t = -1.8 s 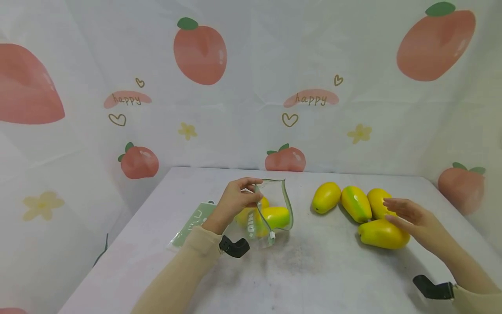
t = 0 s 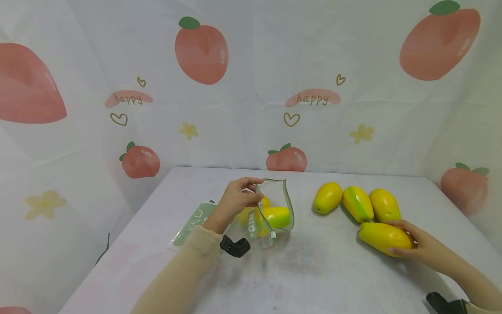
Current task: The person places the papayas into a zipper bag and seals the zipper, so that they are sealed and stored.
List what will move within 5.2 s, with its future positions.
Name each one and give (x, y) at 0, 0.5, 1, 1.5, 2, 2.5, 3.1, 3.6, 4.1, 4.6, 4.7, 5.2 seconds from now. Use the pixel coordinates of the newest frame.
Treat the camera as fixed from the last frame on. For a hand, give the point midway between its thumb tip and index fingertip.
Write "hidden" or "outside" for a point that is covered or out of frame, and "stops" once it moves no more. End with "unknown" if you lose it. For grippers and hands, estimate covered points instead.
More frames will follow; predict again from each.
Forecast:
yellow papaya: (387, 239) (381, 242) (373, 238) (358, 235) (346, 233) (336, 229) (324, 225) (314, 220) (302, 219) (288, 217) (285, 217) (278, 217)
yellow papaya with green stripe: (271, 219) (271, 219) (271, 219) (271, 219) (271, 219) (271, 219) (271, 219) (271, 219) (261, 222) (248, 225) stops
right hand: (388, 237) (382, 239) (373, 237) (357, 234) (346, 231) (334, 230) (323, 225) (312, 220) (300, 218) (288, 217) (285, 216) (281, 217)

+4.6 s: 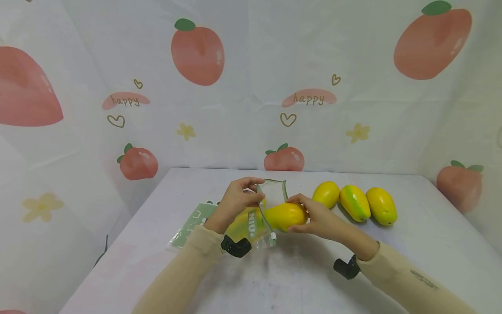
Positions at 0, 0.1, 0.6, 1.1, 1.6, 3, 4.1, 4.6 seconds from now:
yellow papaya: (285, 216) (282, 216) (275, 216) (272, 216) (269, 217) stops
right hand: (285, 216) (282, 216) (278, 216) (276, 215) (273, 214) (276, 215) (304, 194) (322, 191)

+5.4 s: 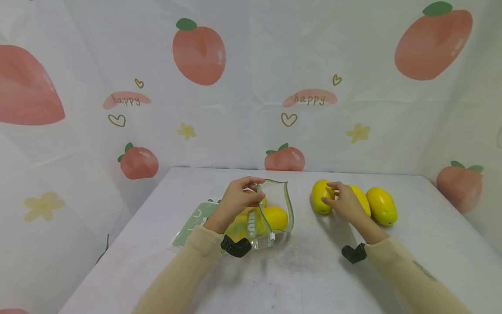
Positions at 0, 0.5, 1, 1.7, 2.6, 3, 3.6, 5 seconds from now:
yellow papaya: (268, 219) (268, 219) (268, 219) (268, 219) (268, 219) (268, 219) (268, 219) (257, 224)
yellow papaya: (322, 197) (314, 196) (311, 195) (311, 195) (310, 198) (309, 193) (307, 204) (283, 215)
right hand: (324, 192) (315, 191) (309, 191) (309, 192) (308, 194) (308, 188) (307, 201) (282, 215)

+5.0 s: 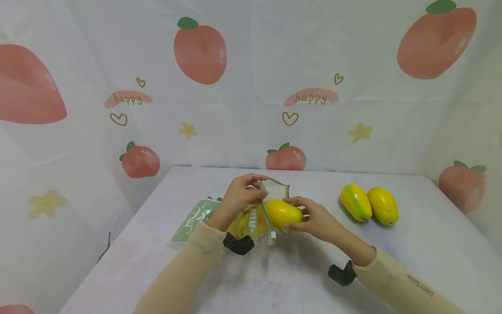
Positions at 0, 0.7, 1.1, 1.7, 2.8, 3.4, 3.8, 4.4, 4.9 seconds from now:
yellow papaya: (283, 215) (275, 213) (268, 212) (262, 211) (250, 212) stops
right hand: (283, 215) (280, 213) (279, 211) (274, 210) (270, 212) (288, 200) (318, 182) (356, 171) (359, 181)

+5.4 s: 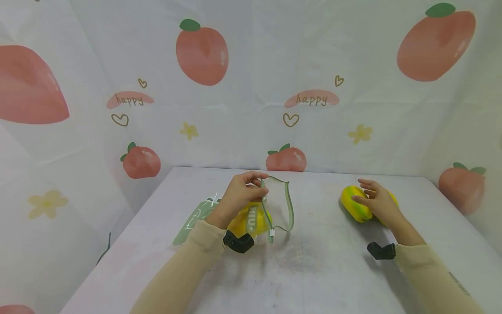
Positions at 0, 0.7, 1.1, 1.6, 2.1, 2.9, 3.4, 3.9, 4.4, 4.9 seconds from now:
yellow papaya with green stripe: (356, 203) (347, 204) (339, 205) (338, 204) (338, 205) (329, 194) (314, 197) (304, 201) (293, 208) (284, 207)
right hand: (354, 188) (345, 195) (339, 200) (336, 201) (334, 201) (326, 190) (312, 194) (302, 199) (291, 207) (286, 207)

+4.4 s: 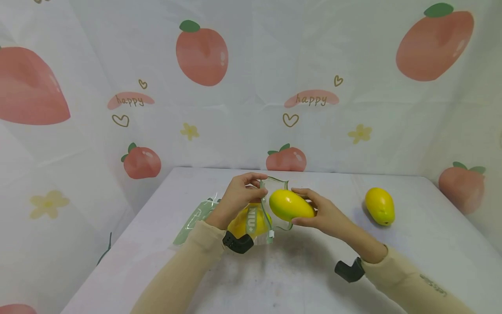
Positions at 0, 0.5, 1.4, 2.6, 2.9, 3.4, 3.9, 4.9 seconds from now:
yellow papaya with green stripe: (292, 207) (284, 207) (274, 198) (264, 195) (268, 196) (273, 203) stops
right hand: (290, 206) (286, 207) (283, 199) (273, 200) (276, 197) (277, 196) (282, 195) (326, 177)

